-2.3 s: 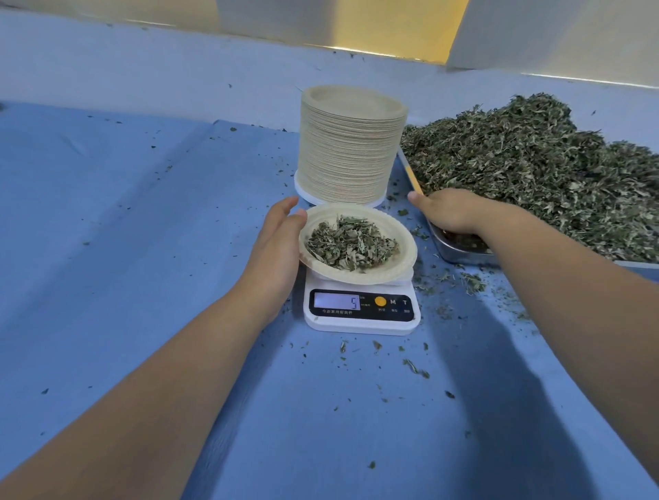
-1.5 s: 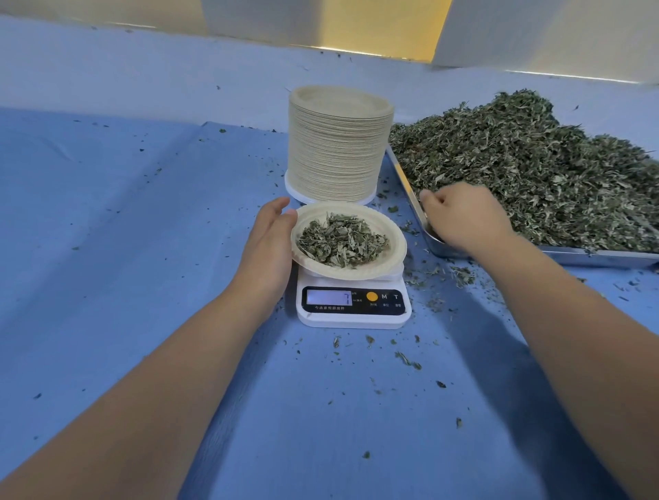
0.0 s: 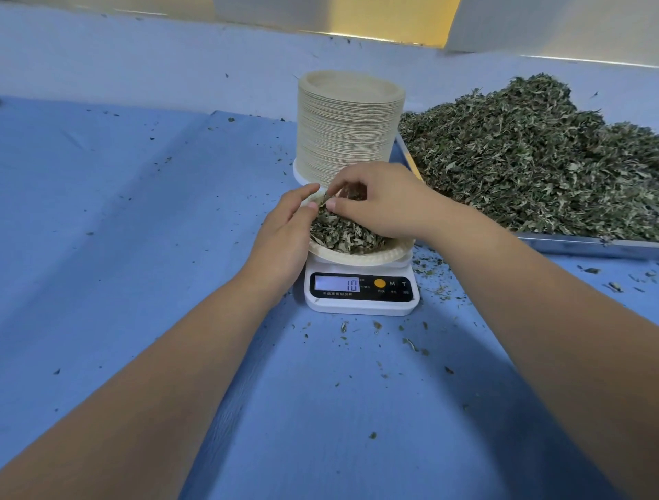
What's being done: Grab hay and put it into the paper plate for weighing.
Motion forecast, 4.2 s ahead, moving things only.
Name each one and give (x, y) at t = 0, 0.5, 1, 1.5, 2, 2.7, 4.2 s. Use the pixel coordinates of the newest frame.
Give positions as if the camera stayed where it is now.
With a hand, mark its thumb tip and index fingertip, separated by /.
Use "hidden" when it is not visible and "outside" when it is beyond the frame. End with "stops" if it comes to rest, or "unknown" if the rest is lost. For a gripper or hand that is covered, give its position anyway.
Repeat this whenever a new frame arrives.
clump of hay: hidden hidden hidden (359, 211) (353, 191) (384, 182) (393, 166)
left hand: (311, 204)/(322, 182) (308, 202)/(315, 183) (309, 203)/(316, 182) (307, 202)/(311, 182) (308, 201)/(311, 181) (303, 202)/(307, 182) (335, 207)/(347, 188)
right hand: (329, 199)/(328, 193) (361, 158)/(359, 157) (437, 183)/(439, 180) (346, 209)/(348, 205) (358, 180)/(358, 177) (399, 174)/(397, 164) (403, 163)/(403, 151)

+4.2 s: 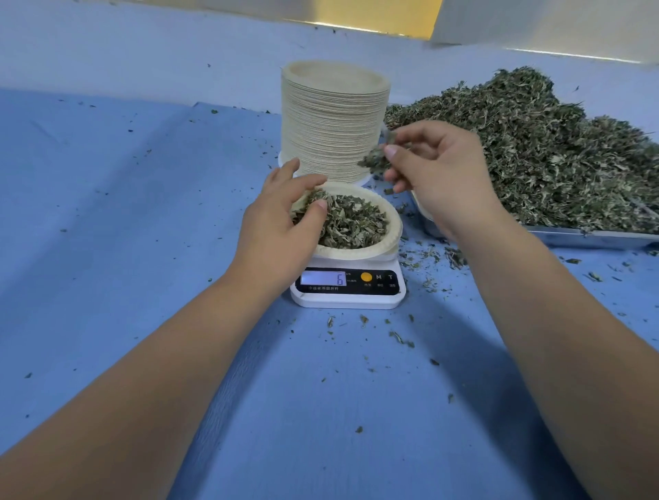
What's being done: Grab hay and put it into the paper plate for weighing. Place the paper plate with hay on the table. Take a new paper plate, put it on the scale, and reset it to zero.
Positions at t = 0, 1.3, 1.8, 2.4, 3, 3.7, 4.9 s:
paper plate: (346, 221) (316, 211) outside outside outside hidden hidden
paper plate: (336, 78) (336, 78) (336, 78) (336, 78) (336, 78) (336, 78) (355, 79)
left hand: (320, 200)/(331, 181) (264, 195)/(258, 190) outside outside outside (343, 79)/(349, 84) (349, 68)/(389, 42)
right hand: (389, 155)/(388, 142) (353, 212)/(362, 218) outside/(1, 170) outside outside (434, 166)/(424, 161) (428, 194)/(443, 220)

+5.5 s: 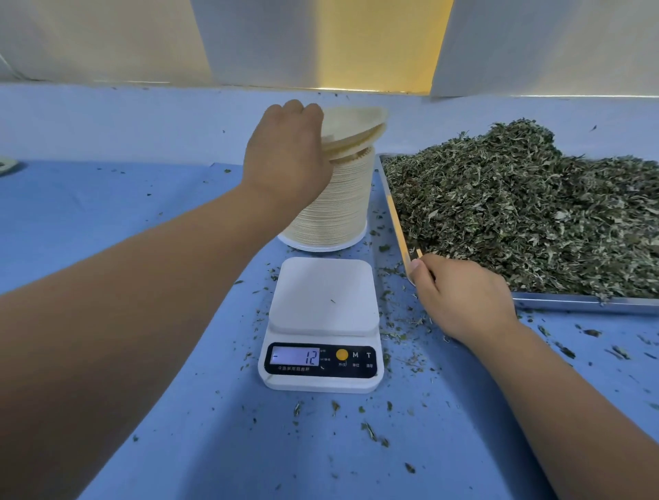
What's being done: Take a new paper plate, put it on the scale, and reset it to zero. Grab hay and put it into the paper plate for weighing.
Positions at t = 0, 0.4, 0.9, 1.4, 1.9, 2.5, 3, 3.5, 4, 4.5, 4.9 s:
paper plate: (340, 124) (337, 132) (327, 139) (364, 150) (321, 277) (318, 283) stops
paper plate: (345, 140) (336, 145) (325, 143) stops
handful of hay: hidden hidden hidden hidden hidden hidden hidden hidden (379, 223) (310, 284) (310, 284)
left hand: (301, 148)/(309, 140) (293, 135)/(302, 129) (265, 133)/(280, 138) (291, 171)/(316, 157) (254, 295)/(280, 280) (249, 264)/(265, 243) (251, 280)/(267, 255) (251, 282)/(270, 261) (260, 275)/(274, 260) (262, 271)/(272, 252) (261, 271)/(273, 253)
right hand: (416, 258)/(433, 286) (416, 257)/(432, 287) (416, 258)/(429, 285) (421, 255)/(431, 281) (398, 240)/(416, 246) (420, 254)/(422, 260) (406, 241)/(422, 263) (402, 251)/(431, 285) (379, 180)/(389, 222) (366, 221)/(374, 234) (390, 249)/(416, 273)

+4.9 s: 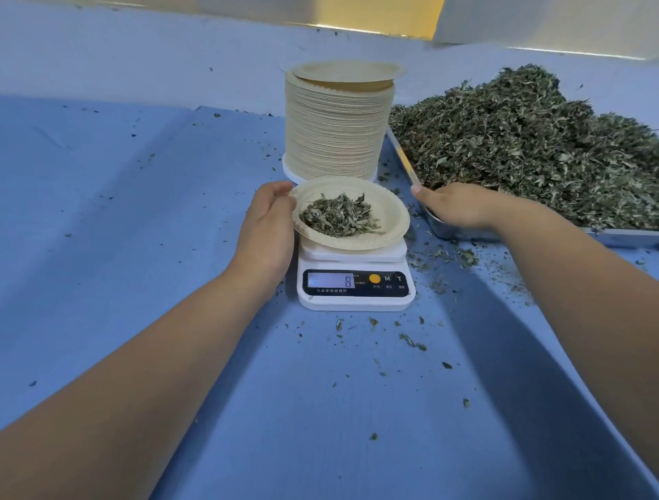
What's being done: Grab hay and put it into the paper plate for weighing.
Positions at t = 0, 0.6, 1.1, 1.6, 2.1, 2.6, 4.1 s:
right hand: (409, 186)/(427, 214) (430, 190)/(452, 221) (442, 188)/(465, 211) (427, 181)/(454, 210) (438, 108)/(451, 150) (315, 138)/(348, 167) (350, 192)/(335, 159)

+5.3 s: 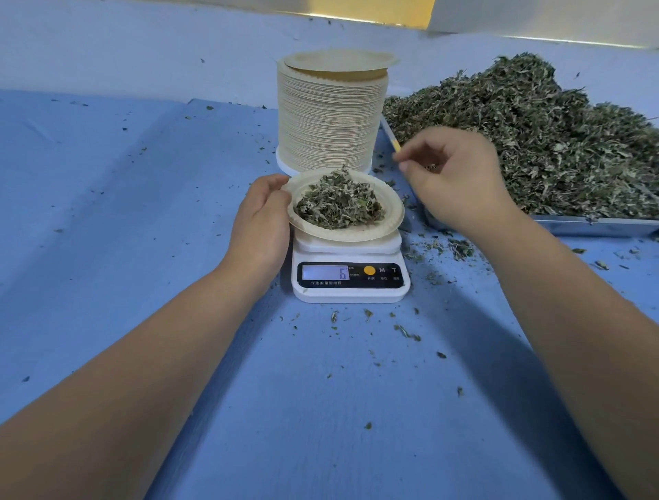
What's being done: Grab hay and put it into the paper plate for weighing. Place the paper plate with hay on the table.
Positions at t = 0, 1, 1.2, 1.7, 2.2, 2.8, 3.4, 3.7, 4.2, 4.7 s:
paper plate: (344, 204) (344, 204) (344, 204) (344, 204) (337, 205) (98, 187) outside outside outside outside
handful of hay: (337, 205) (337, 205) (337, 205) (337, 205) (333, 204) (88, 189) outside outside outside outside
left hand: (282, 197)/(296, 180) (282, 195)/(295, 182) (284, 195)/(295, 183) (283, 195)/(296, 180) (285, 190)/(281, 174) (36, 195)/(19, 179) outside outside outside (214, 95)/(221, 70)
right hand: (406, 163)/(398, 159) (391, 113)/(411, 155) (322, 152)/(351, 183) (435, 120)/(436, 163) (377, 189)/(385, 190) (145, 223)/(153, 198) outside outside outside (257, 123)/(250, 80)

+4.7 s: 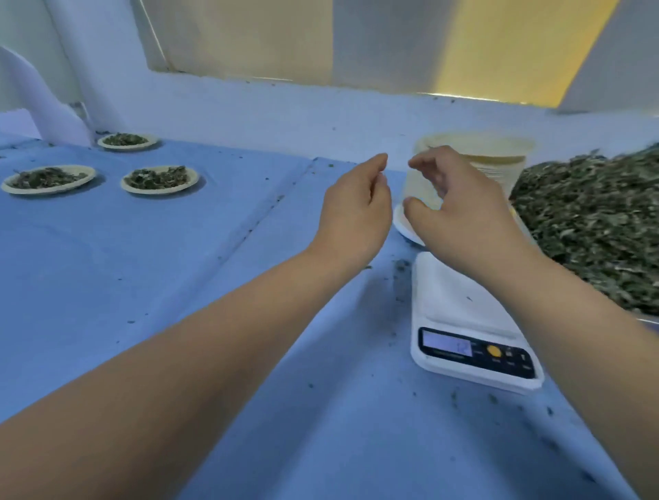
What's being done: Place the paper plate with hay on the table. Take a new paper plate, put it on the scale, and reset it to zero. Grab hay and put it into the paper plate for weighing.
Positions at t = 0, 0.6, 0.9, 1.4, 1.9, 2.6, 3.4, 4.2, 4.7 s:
paper plate: (479, 144) (495, 144) (494, 144) (568, 180) (485, 282) (482, 297) stops
handful of hay: hidden hidden hidden hidden hidden hidden (580, 254) (461, 276) (478, 293)
left hand: (376, 174)/(382, 153) (512, 147)/(498, 143) (508, 149)/(491, 156) (476, 186)/(495, 178) (408, 277)/(425, 270) (373, 270)/(400, 242) (392, 251)/(412, 246) (413, 251)/(424, 243) (417, 251)/(431, 244)
right hand: (408, 199)/(408, 164) (562, 266)/(565, 295) (564, 267)/(576, 303) (567, 269)/(579, 305) (563, 270)/(564, 278) (552, 245)/(566, 248) (580, 243)/(581, 262) (447, 263)/(444, 263) (557, 226)/(538, 239)

